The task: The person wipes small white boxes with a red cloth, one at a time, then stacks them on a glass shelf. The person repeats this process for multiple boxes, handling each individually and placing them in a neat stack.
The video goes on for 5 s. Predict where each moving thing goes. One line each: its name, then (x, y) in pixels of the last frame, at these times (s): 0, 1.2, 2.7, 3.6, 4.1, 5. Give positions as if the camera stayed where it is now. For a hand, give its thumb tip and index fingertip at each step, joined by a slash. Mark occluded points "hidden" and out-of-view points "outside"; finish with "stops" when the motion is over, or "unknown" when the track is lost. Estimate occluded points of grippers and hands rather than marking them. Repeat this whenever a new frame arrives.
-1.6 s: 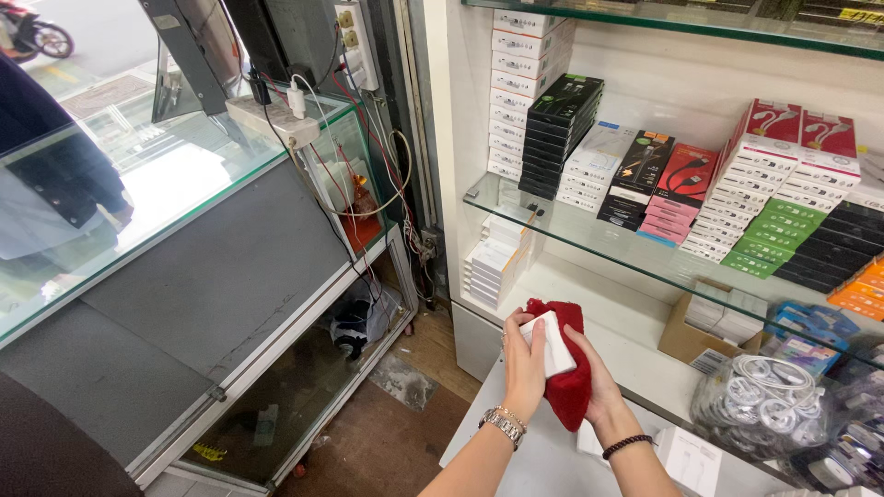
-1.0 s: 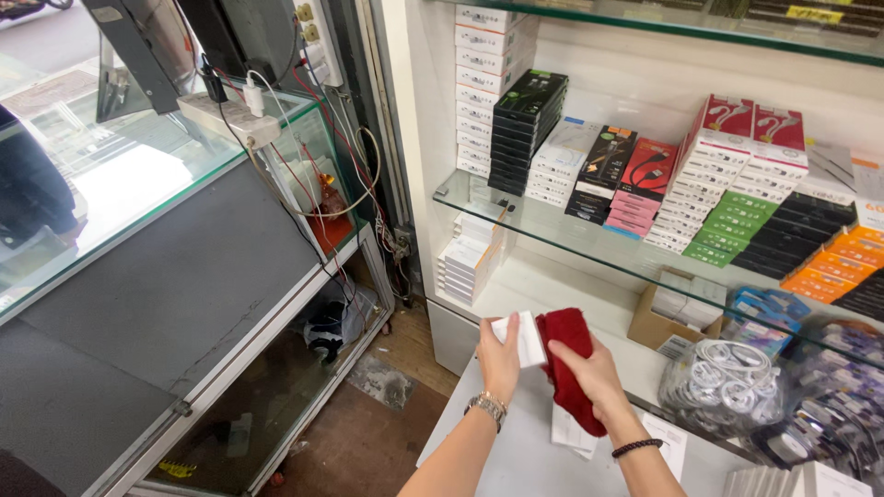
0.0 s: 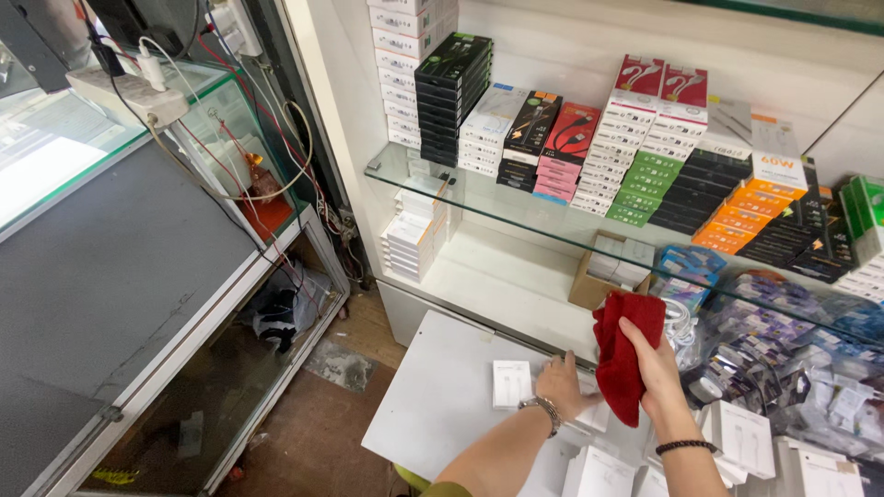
red cloth: (624, 353) (555, 358) (645, 397) (605, 388) (607, 371) (543, 378)
small white box: (586, 396) (530, 353) (511, 393) stops
small white box: hidden hidden (587, 400) (575, 355) (546, 357) (511, 343)
left hand: (608, 399)/(570, 343) (527, 321)/(543, 318) (518, 368)/(487, 339) (577, 344)/(578, 313) (554, 370)/(556, 335) (512, 325)/(517, 316)
right hand: (624, 321)/(622, 311) (546, 340)/(572, 312) (651, 366)/(661, 358) (596, 363)/(628, 335) (619, 343)/(614, 333) (549, 351)/(544, 340)

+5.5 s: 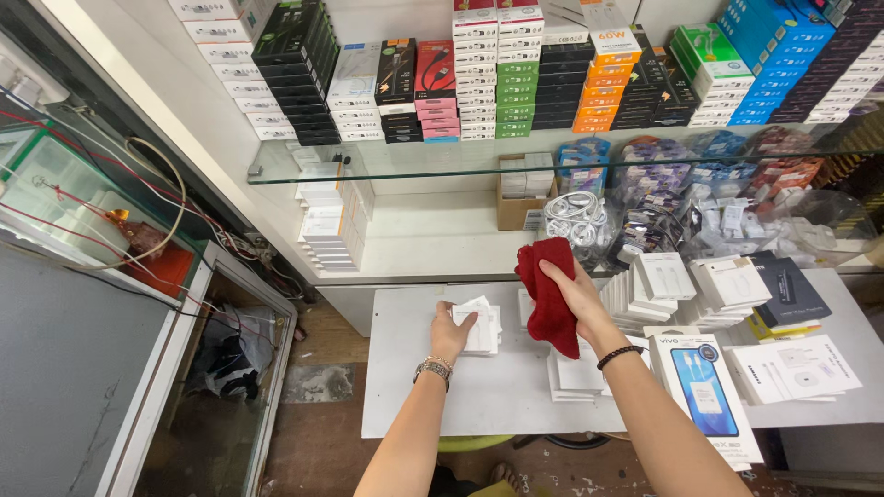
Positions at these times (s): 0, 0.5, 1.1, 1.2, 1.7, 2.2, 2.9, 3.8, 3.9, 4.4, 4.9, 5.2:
red cloth: (548, 294) (574, 280) (604, 279) (604, 282) (519, 258) (554, 255) (493, 276) (558, 280) (569, 276) (594, 276) (560, 269) (527, 268)
small white box: (471, 323) (464, 303) stops
small white box: (529, 306) (529, 306) (544, 302) (552, 291) (506, 261) (516, 259) (477, 273) (472, 302) (475, 347) stops
small white box: hidden hidden hidden hidden hidden (533, 311) (533, 311) (533, 311) (533, 311) (538, 309) (531, 256) (509, 268)
left hand: (479, 309)/(453, 302) (465, 293)/(442, 296) (535, 330)/(538, 276) (543, 320)/(540, 265) (488, 228)/(521, 224) (511, 261)/(507, 237) (485, 276)/(483, 255) (483, 295)/(445, 265) (505, 292)/(483, 252) (532, 332)/(532, 279) (526, 249)/(512, 228) (505, 244)/(523, 243)
right hand: (543, 263)/(547, 252) (573, 246)/(572, 243) (610, 246)/(607, 243) (609, 249)/(608, 245) (509, 259)/(518, 220) (556, 217)/(551, 220) (477, 252)/(487, 229) (550, 253)/(559, 238) (564, 250)/(574, 236) (593, 248)/(598, 238) (553, 249)/(562, 236) (514, 255)/(528, 225)

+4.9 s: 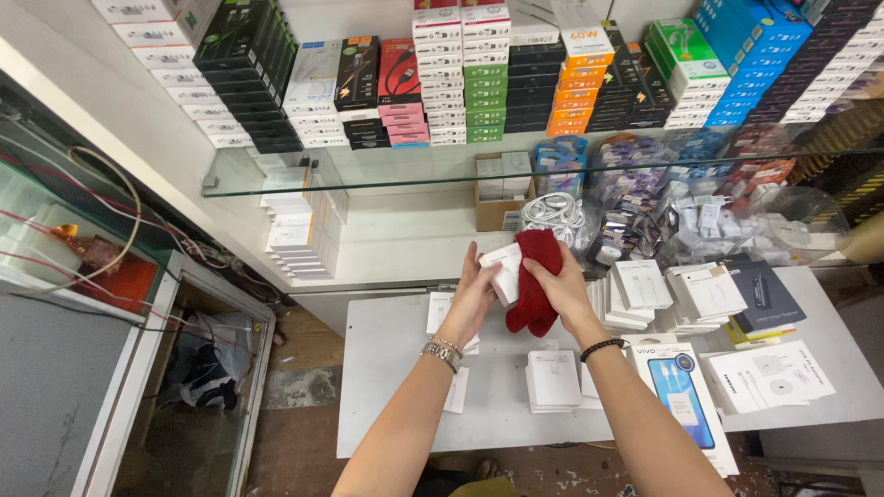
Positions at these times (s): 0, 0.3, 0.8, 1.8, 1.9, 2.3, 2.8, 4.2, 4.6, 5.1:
red cloth: (535, 282) (499, 284) (485, 297) (520, 308) (522, 304) (526, 299) (579, 288) (440, 308) (441, 326) (454, 311)
small white box: hidden hidden hidden (458, 348) (458, 348) (459, 349) (511, 334) hidden hidden hidden
small white box: (452, 337) (452, 337) (452, 337) (452, 337) (452, 337) (454, 340) (508, 325) hidden hidden hidden
small white box: (442, 312) (442, 312) (442, 312) (442, 312) (442, 312) (448, 319) (500, 307) hidden hidden hidden
small white box: (503, 272) (481, 284) (465, 295) (458, 313) (457, 313) (457, 313) (511, 300) stops
small white box: (555, 377) (555, 377) (555, 377) (555, 377) (555, 377) (555, 377) (555, 377) (429, 323) (425, 321) (431, 312)
left hand: (498, 265)/(485, 239) (477, 259)/(496, 255) (474, 304)/(471, 273) (451, 316)/(421, 279) (450, 319)/(424, 285) (448, 308)/(423, 307) (506, 291)/(458, 280) (406, 303)/(445, 288) (404, 293)/(444, 275) (445, 319)/(436, 284)
right hand: (526, 263)/(536, 247) (485, 272)/(499, 240) (480, 269)/(490, 244) (513, 281)/(520, 268) (515, 279)/(521, 267) (523, 268)/(529, 261) (586, 259)/(586, 254) (442, 316)/(446, 288) (436, 319)/(436, 289) (443, 289)/(446, 264)

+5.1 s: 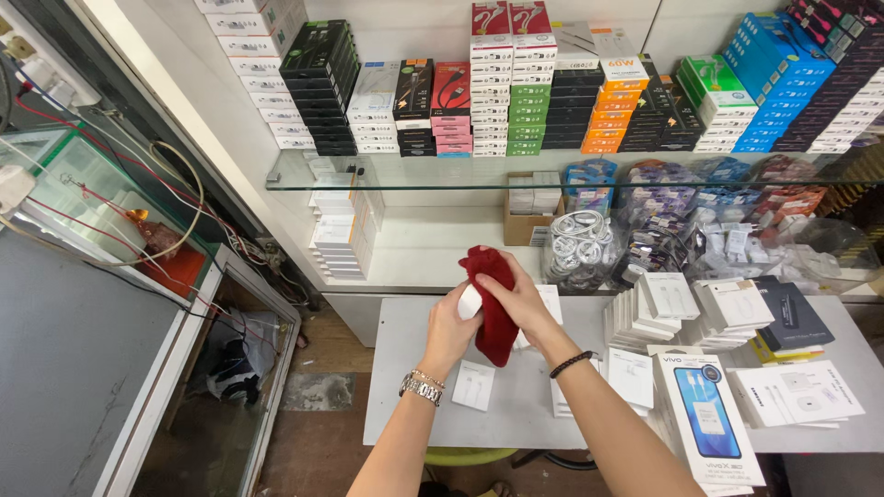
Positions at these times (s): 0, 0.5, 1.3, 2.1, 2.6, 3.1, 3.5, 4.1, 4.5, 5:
red cloth: (492, 301) (487, 299) (499, 317) (612, 291) (636, 309) (597, 332) (510, 298) (483, 310) (521, 287) (497, 305)
small white box: (474, 385) (474, 385) (474, 385) (493, 375) (552, 306) (540, 298) stops
small white box: (470, 301) (460, 300) (446, 278) (435, 340) stops
small white box: (566, 387) (566, 387) (566, 387) (566, 387) (566, 387) (561, 333) (477, 310) (462, 312) (463, 301) (466, 292)
left hand: (483, 308)/(475, 276) (477, 305)/(468, 280) (437, 259)/(435, 267) (490, 407)/(499, 353) (567, 337)/(570, 279) (566, 370)/(556, 308) (464, 286)/(497, 285) (484, 316)/(476, 286) (478, 313)/(467, 279) (472, 278)/(462, 265)
right hand: (484, 279)/(486, 258) (471, 277)/(472, 252) (480, 300)/(489, 280) (616, 262)/(624, 256) (641, 280)/(643, 277) (595, 295)/(583, 295) (489, 326)/(487, 295) (473, 296)/(481, 257) (522, 259)/(521, 247) (497, 268)/(485, 267)

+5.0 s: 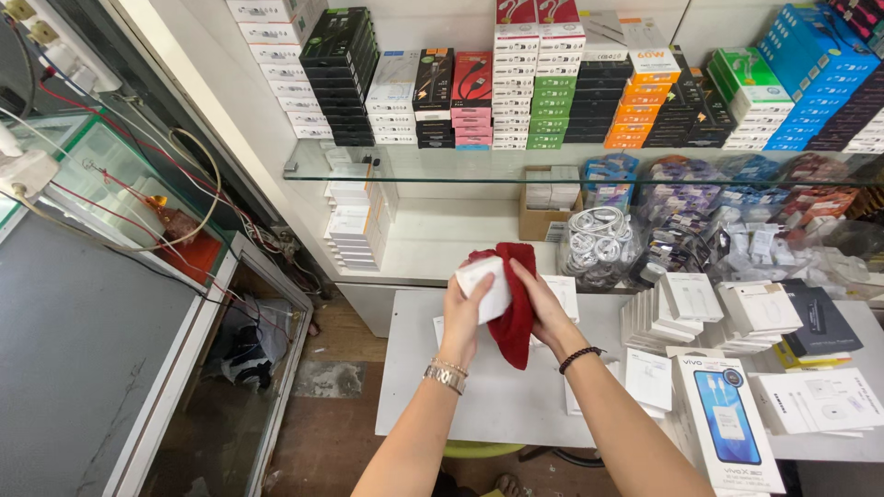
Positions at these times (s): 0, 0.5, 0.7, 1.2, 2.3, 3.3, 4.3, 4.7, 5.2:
red cloth: (514, 302) (543, 295) (562, 293) (601, 309) (520, 300) (463, 286) (661, 321) (683, 324) (562, 301)
small white box: (485, 289) (447, 323) (455, 332) (455, 332) (455, 332) (455, 332) (455, 332) (455, 332) hidden
small white box: (577, 387) (577, 387) (577, 387) (592, 391) (501, 305) (440, 292) (466, 327) stops
small white box: (648, 378) (648, 378) (648, 378) (648, 378) (648, 378) (648, 378) (644, 385) (633, 333) (543, 325)
left hand: (490, 274)/(479, 260) (454, 302)/(425, 305) (468, 309)/(427, 286) (587, 416)/(587, 351) (513, 316)/(507, 283) (435, 259)/(461, 262) (627, 395)/(612, 338) (638, 371)/(610, 310) (531, 300)/(527, 287)
right hand: (515, 264)/(502, 263) (532, 266)/(539, 252) (555, 264)/(563, 251) (604, 276)/(605, 267) (515, 286)/(519, 255) (446, 316)/(444, 279) (697, 293)/(684, 287) (712, 296)/(700, 287) (547, 278)/(551, 255)

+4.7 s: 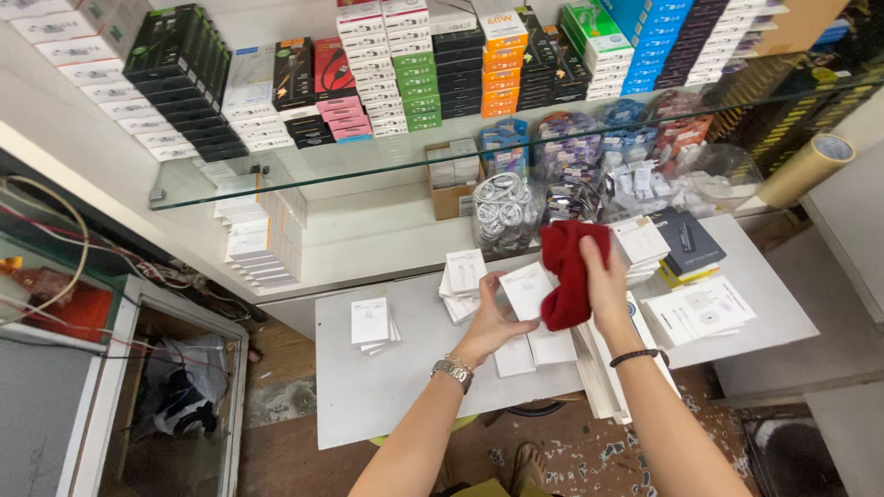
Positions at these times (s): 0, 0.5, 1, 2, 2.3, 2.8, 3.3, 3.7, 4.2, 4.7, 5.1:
red cloth: (570, 272) (458, 277) (431, 272) (410, 316) (414, 314) (477, 275) (549, 267) (515, 286) (483, 275) (470, 274) (461, 287)
small white box: (528, 291) (445, 304) (415, 298) (351, 285) (348, 283) (367, 317) stops
small white box: (554, 342) (554, 342) (554, 342) (554, 342) (554, 342) (554, 342) (550, 340) (487, 294) (452, 295) (453, 296) (438, 281)
left hand: (538, 325)/(508, 273) (429, 282)/(429, 269) (416, 285)/(404, 270) (346, 274)/(353, 265) (334, 269)/(343, 272) (376, 296)/(320, 273) (554, 379)/(544, 303) (474, 287)/(466, 269) (422, 282)/(443, 273) (449, 272)/(449, 261) (454, 285)/(439, 252)
right hand: (588, 241)/(580, 234) (439, 258)/(439, 234) (416, 251)/(421, 227) (395, 279)/(390, 276) (383, 289)/(390, 272) (467, 243)/(470, 240) (545, 231)/(544, 229) (496, 265)/(499, 246) (466, 258)/(468, 234) (457, 259)/(457, 234) (448, 261)/(443, 240)

